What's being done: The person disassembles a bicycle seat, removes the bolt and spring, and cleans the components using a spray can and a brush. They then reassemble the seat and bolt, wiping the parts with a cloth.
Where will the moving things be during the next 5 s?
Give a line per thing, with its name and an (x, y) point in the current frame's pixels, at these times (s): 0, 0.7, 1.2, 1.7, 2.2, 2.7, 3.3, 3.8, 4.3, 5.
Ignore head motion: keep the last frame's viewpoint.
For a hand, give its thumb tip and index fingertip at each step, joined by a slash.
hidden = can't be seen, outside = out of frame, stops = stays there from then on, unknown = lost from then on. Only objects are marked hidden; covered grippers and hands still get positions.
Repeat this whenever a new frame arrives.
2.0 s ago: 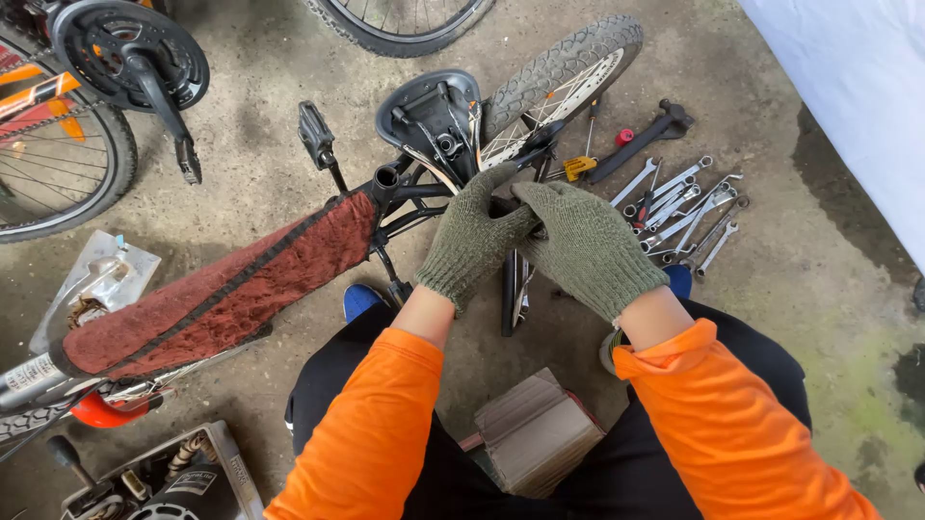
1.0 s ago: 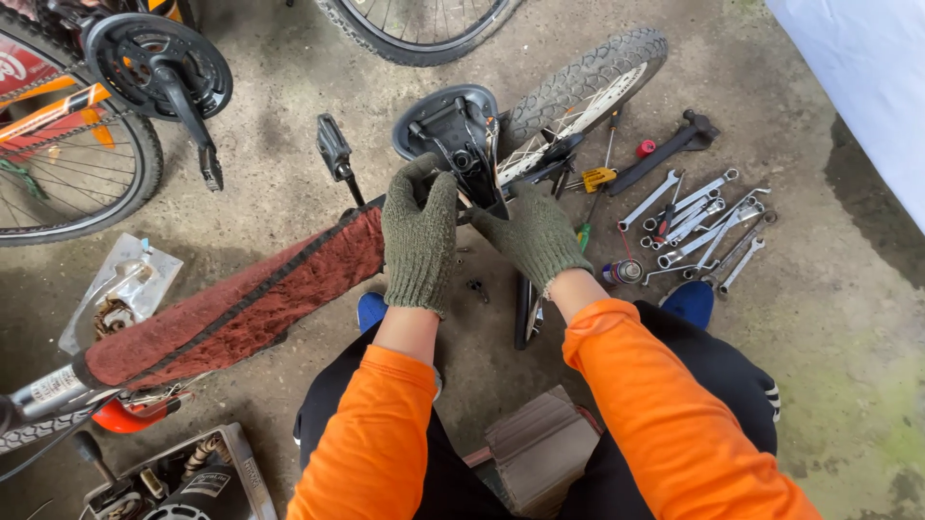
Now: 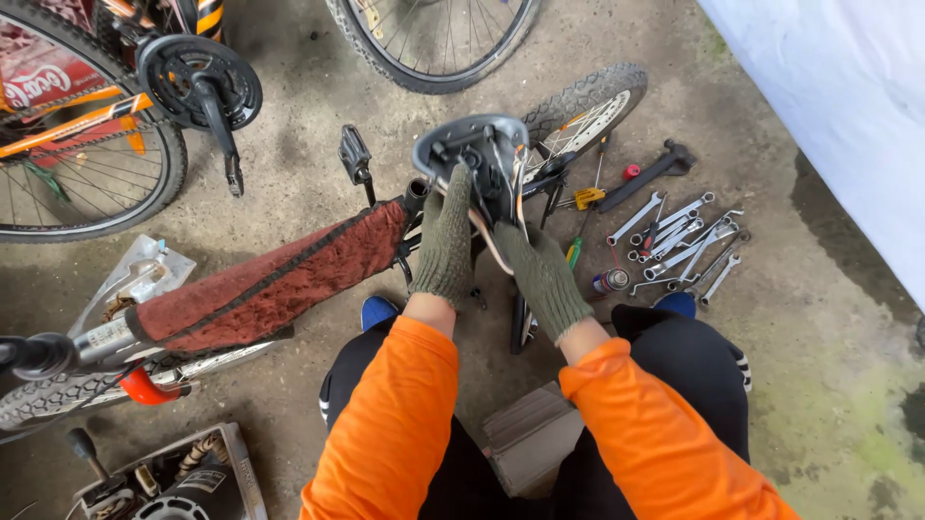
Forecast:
black bicycle saddle: (477, 176) (540, 425) (508, 433) (484, 416) (463, 433) (468, 436) stops
black metal seat clamp: (481, 176) (547, 478) (505, 462) (470, 454) hidden hidden hidden hidden hidden hidden
left hand: (459, 175)/(470, 171) (501, 332)/(520, 351) (508, 363)/(505, 352) (480, 353)/(474, 330) (483, 436)/(452, 372) (485, 414)/(477, 368) (471, 382)/(466, 357) (467, 381)/(459, 367) (471, 376)/(463, 363) (475, 378)/(472, 354)
right hand: (505, 232)/(502, 250) (553, 367)/(579, 321) (531, 379)/(517, 353) (501, 382)/(513, 361) (502, 396)/(503, 377) (483, 387)/(475, 377) (481, 387)/(469, 344) (531, 374)/(506, 313) (506, 381)/(504, 332) (506, 385)/(494, 358)

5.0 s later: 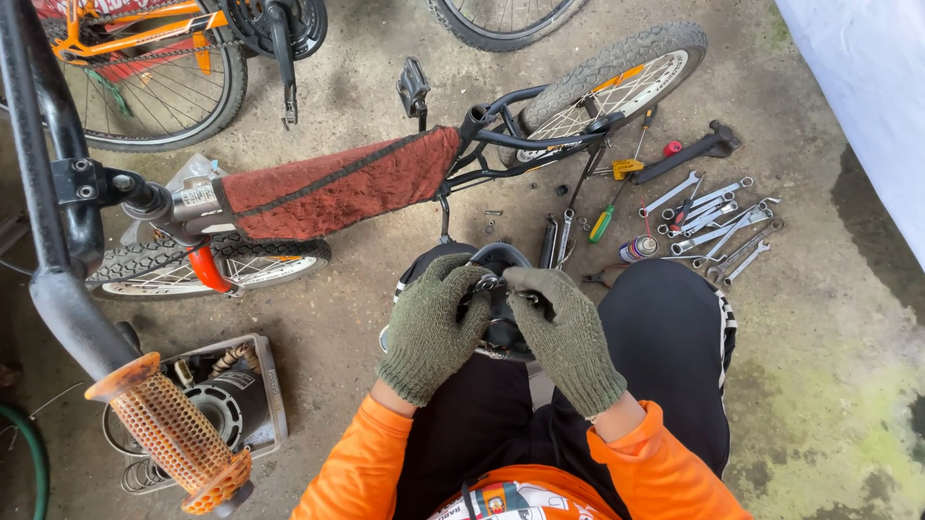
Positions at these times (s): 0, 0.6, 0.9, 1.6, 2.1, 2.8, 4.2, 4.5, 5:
left hand: (487, 296)/(487, 274) (487, 297)/(484, 276) (481, 289)/(477, 274) (480, 295)/(485, 267) (475, 300)/(487, 281) (474, 311)/(473, 266) (475, 314)/(485, 288) (474, 317)/(489, 286) (467, 330)/(493, 304)
right hand: (516, 305)/(508, 279) (503, 319)/(496, 296) (503, 320)/(505, 297) (493, 340)/(485, 319) (492, 341)/(482, 317) (489, 340)/(482, 323) (488, 344)/(477, 326) (486, 354)/(474, 334) (484, 354)/(484, 327)

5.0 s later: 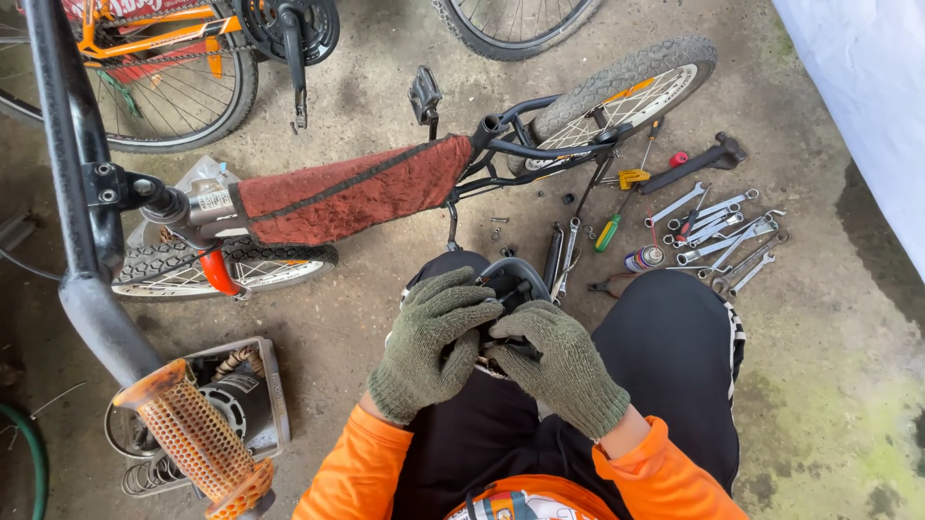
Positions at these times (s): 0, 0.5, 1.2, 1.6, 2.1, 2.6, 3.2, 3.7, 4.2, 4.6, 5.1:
black metal seat clamp: hidden hidden hidden hidden hidden hidden (513, 313) (518, 308) (557, 330) (550, 328) (510, 313)
left hand: (478, 334)/(504, 309) (483, 348)/(498, 314) (472, 329)/(491, 304) (478, 338)/(489, 319) (475, 332)/(489, 311) (476, 334)/(489, 312) (479, 334)/(492, 310) (482, 329)/(494, 308) (480, 324)/(493, 301) stops
right hand: (493, 358)/(494, 332) (502, 357)/(499, 331) (513, 343)/(491, 327) (515, 343)/(498, 334) (516, 325)/(508, 311) (510, 328)/(502, 329) (544, 314)/(545, 307) (528, 329)/(522, 290) (566, 319)/(555, 296) (510, 321)/(519, 300) (495, 322)/(497, 301)

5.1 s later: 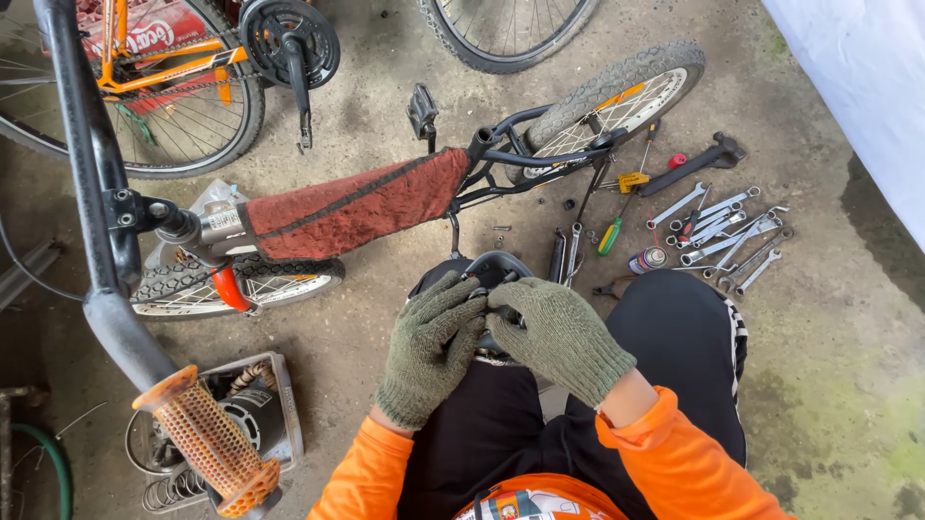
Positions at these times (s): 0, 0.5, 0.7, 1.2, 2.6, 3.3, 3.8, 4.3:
left hand: (482, 325)/(488, 297) (489, 339)/(488, 297) (461, 330)/(486, 296) (464, 326)/(481, 291) (472, 312)/(474, 284) (467, 311)/(467, 291) (474, 305)/(478, 278) (473, 305)/(481, 286)
right hand: (495, 324)/(496, 304) (502, 334)/(494, 312) (497, 336)/(493, 318) (501, 328)/(494, 311) (507, 340)/(486, 321) (492, 344)/(486, 325) (490, 341)/(482, 326) (486, 358)/(476, 315)

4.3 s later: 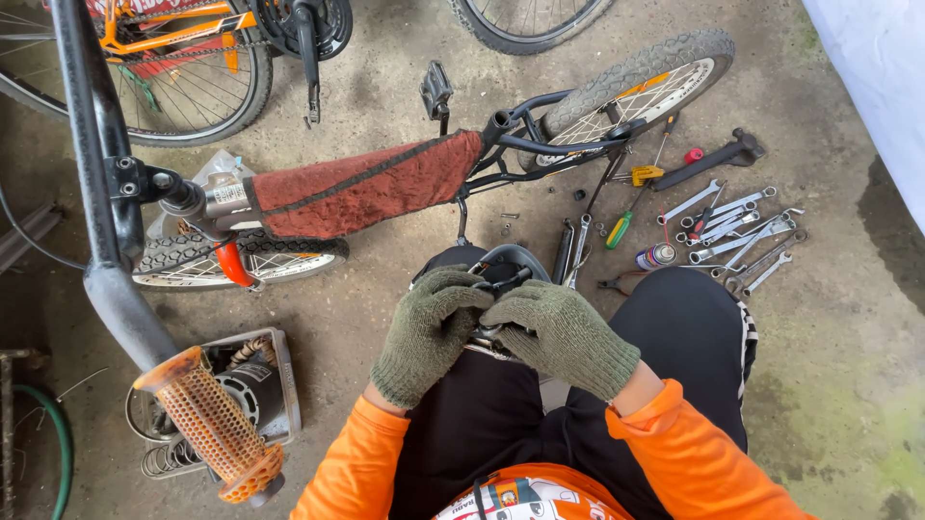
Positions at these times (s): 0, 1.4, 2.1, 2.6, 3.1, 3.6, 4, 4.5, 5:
left hand: (483, 297)/(493, 278) (485, 345)/(482, 309) (480, 335)/(483, 291) (483, 340)/(486, 297) (479, 340)/(483, 319) (477, 344)/(480, 319) (473, 345)/(482, 321) (479, 340)/(486, 317) (482, 340)/(490, 318)
right hand: (492, 351)/(484, 306) (491, 332)/(483, 308) (498, 319)/(481, 285) (498, 338)/(492, 316) (499, 341)/(494, 315) (498, 299)/(490, 278) (485, 292)/(483, 282) (488, 294)/(480, 272) (487, 298)/(477, 279)

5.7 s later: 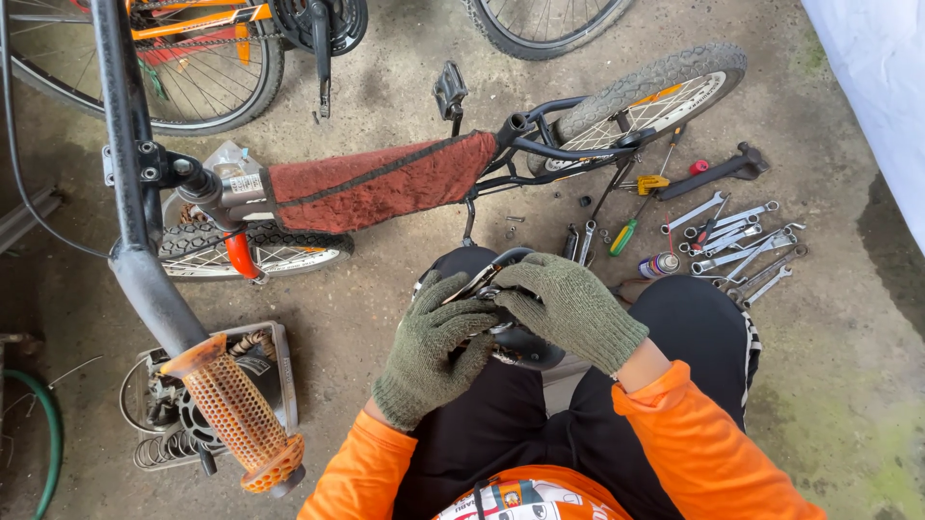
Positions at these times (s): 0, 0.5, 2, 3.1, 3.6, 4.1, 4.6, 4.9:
black metal seat clamp: hidden (557, 277) (537, 302) (515, 303) stops
right hand: (501, 297)/(491, 279) (527, 285)/(533, 258) (538, 322)/(534, 280) (510, 316)/(504, 274) (503, 322)/(510, 274) (521, 326)/(514, 282) (520, 325)/(508, 280) (519, 327)/(514, 288)

